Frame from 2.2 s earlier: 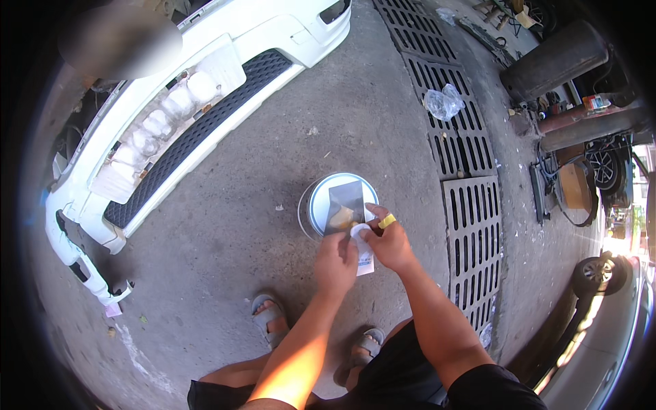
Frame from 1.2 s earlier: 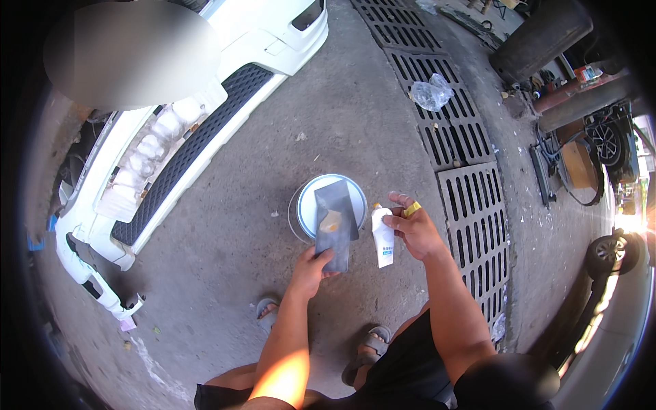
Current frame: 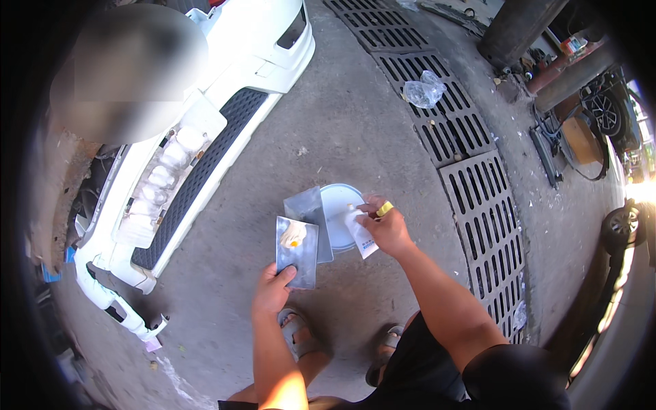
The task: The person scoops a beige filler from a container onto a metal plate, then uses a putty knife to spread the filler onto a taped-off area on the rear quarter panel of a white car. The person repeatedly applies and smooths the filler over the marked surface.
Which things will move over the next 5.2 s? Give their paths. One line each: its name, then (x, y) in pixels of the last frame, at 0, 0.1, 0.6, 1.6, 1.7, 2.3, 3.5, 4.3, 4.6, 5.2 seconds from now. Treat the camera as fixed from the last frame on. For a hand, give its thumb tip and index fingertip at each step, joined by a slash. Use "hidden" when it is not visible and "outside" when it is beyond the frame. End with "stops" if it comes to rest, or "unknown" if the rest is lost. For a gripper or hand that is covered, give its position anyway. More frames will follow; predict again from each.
white hardener tube: (360, 232) (352, 231) (366, 244) hidden hidden hidden hidden hidden hidden hidden
metal plate with beige filler: (296, 252) (290, 254) (287, 262) hidden hidden hidden hidden hidden hidden hidden
rectangular metal putty scraper: (309, 210) (309, 210) (320, 180) hidden hidden hidden hidden hidden hidden hidden
left hand: (293, 267)/(297, 259) (285, 272)/(289, 261) (268, 291)/(275, 262) unknown
right hand: (360, 219)/(366, 199) (353, 218)/(357, 198) (355, 212)/(373, 153) unknown

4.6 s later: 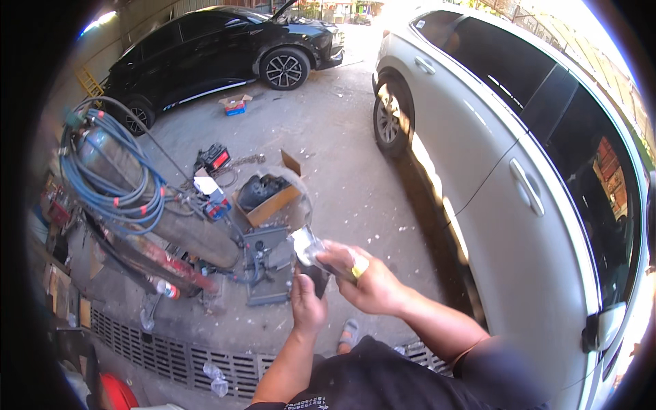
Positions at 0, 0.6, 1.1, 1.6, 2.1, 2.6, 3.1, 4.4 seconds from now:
metal plate with beige filler: (311, 266) (364, 179) (359, 98) (364, 87) (346, 72) (325, 59) (330, 46) (321, 40)
rectangular metal putty scraper: (326, 257) (386, 154) (375, 122) (386, 67) (358, 60) (336, 48) (348, 45) (332, 34)
left hand: (297, 275)/(305, 252) (341, 168)/(368, 169) (349, 98)/(359, 100) (354, 79)/(366, 86) (339, 69)/(346, 71) (317, 55)/(326, 58) (322, 43)/(329, 46) (317, 38)/(323, 40)
right hand: (354, 278)/(334, 248) (404, 170)/(385, 144) (382, 120)/(378, 110) (392, 75)/(383, 59) (367, 69)/(358, 57) (344, 54)/(335, 44) (352, 48)/(349, 42) (333, 39)/(329, 33)

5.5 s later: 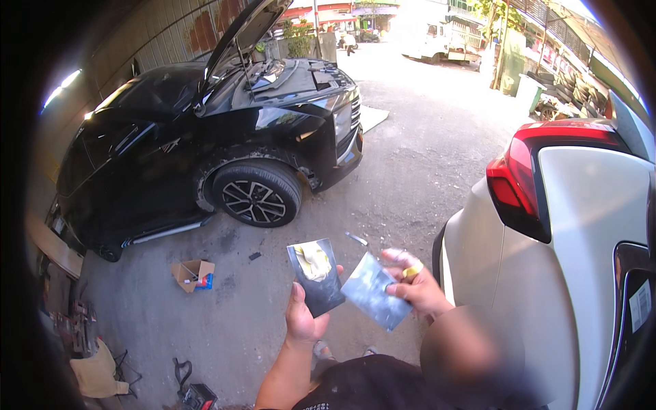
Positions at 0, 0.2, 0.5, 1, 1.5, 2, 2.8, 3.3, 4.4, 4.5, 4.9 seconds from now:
metal plate with beige filler: (316, 277) (339, 241) (337, 230) (327, 186) (353, 144) (385, 126) (406, 102) (414, 93) (453, 83) (454, 80) (465, 78)
rectangular metal putty scraper: (376, 291) (365, 274) (369, 198) (352, 162) (363, 136) (402, 113) (416, 88) (425, 82) (462, 77) (465, 79) (467, 85)
left hand: (294, 283)/(318, 259) (326, 266)/(341, 243) (319, 223)/(343, 222) (308, 178)/(333, 179) (342, 140)/(353, 139) (370, 118)/(389, 121) (401, 94)/(407, 96) (409, 87)/(420, 92) (448, 78)/(457, 83) (449, 76)/(458, 80) (460, 75)/(467, 80)
right hand: (391, 289)/(386, 253) (375, 268)/(370, 238) (380, 213)/(376, 179) (362, 175)/(349, 156) (370, 147)/(363, 133) (411, 123)/(399, 108) (421, 88)/(425, 83) (430, 88)/(422, 79) (465, 83)/(460, 75) (468, 84)/(465, 77) (469, 84)/(474, 86)

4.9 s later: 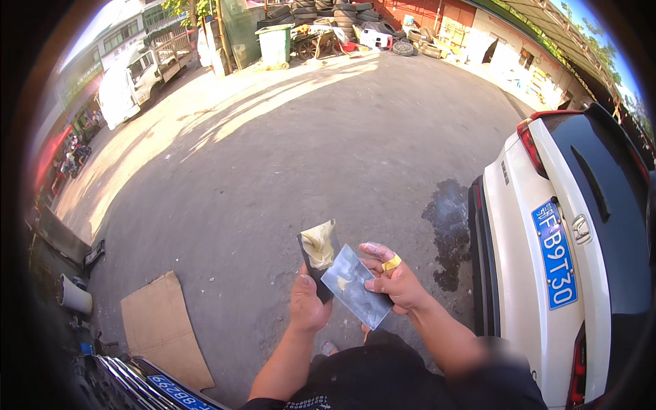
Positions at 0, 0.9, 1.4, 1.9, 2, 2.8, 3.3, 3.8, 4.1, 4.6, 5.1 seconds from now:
metal plate with beige filler: (320, 258) (371, 181) (338, 139) (348, 112) (351, 110) (385, 86) (385, 80) (391, 69) (402, 70) (406, 75) (401, 78)
rectangular metal putty scraper: (358, 286) (397, 158) (377, 132) (368, 121) (371, 110) (413, 100) (400, 92) (411, 87) (413, 81) (416, 82) (417, 67)
left hand: (302, 276)/(322, 247) (347, 173)/(368, 169) (335, 139)/(335, 135) (345, 112)/(343, 110) (349, 109)/(347, 108) (383, 85)/(382, 84) (383, 78)/(384, 78) (388, 68)/(391, 67) (399, 70)/(404, 69) (405, 72)/(411, 76) (393, 71)/(405, 78)
right hand: (368, 287)/(362, 249) (410, 169)/(398, 144) (384, 132)/(387, 119) (369, 129)/(372, 115) (375, 119)/(378, 107) (418, 104)/(423, 95) (401, 88)/(405, 88) (412, 86)/(419, 83) (415, 82)/(422, 77) (418, 82)/(424, 77) (421, 74)/(420, 61)

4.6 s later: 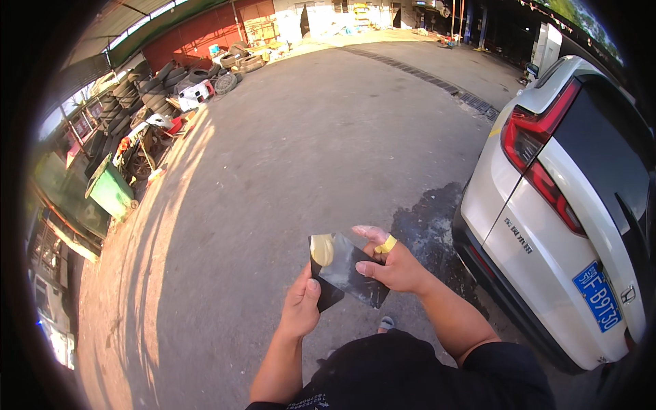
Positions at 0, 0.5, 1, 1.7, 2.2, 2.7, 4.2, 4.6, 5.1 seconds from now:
metal plate with beige filler: (322, 277) (318, 295) (322, 310) (297, 292) (291, 295) (295, 284) (276, 298) (286, 242) (326, 221)
rectangular metal putty scraper: (354, 271) (350, 268) (351, 277) (320, 282) (358, 256) (323, 283) (283, 269) (334, 261) (361, 178)
left hand: (316, 281)/(326, 257) (285, 289)/(321, 275) (287, 303)/(323, 288) (271, 294)/(296, 274) (258, 294)/(290, 273) (288, 293)/(302, 272) (249, 289)/(281, 278) (265, 246)/(290, 230) (306, 215)/(328, 212)
right hand: (359, 268)/(354, 231) (370, 276)/(341, 242) (365, 287)/(333, 264) (339, 300)/(312, 275) (372, 273)/(357, 242) (333, 283)/(327, 244) (308, 286)/(274, 270) (349, 258)/(341, 226) (376, 190)/(367, 162)

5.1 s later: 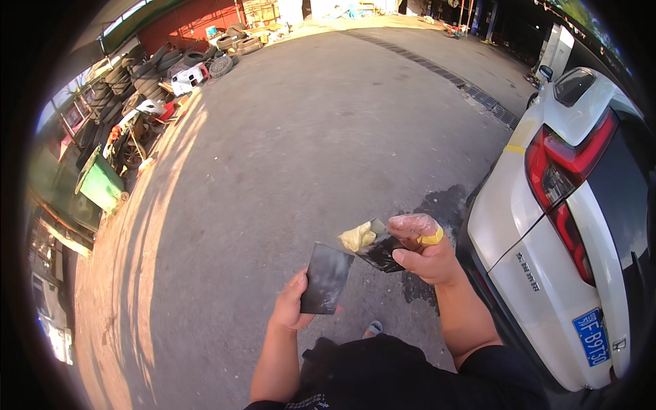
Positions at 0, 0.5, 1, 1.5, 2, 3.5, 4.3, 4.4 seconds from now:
metal plate with beige filler: (326, 279) (305, 222) (298, 172) (337, 128) (370, 111) (407, 66) (415, 57) (414, 55)
rectangular metal putty scraper: (375, 245) (342, 188) (314, 159) (385, 121) (387, 110) (420, 55) (426, 48) (427, 43)
left hand: (302, 275)/(328, 263) (282, 219)/(308, 211) (280, 166)/(302, 164) (317, 120)/(342, 120) (369, 110)/(375, 110) (398, 60)/(411, 66) (412, 55)/(419, 59) (410, 51)/(419, 57)
right hand: (392, 260)/(386, 225) (348, 210)/(331, 186) (323, 176)/(308, 152) (393, 131)/(393, 107) (391, 106)/(395, 97) (424, 62)/(418, 52) (427, 48)/(435, 46) (427, 46)/(431, 39)

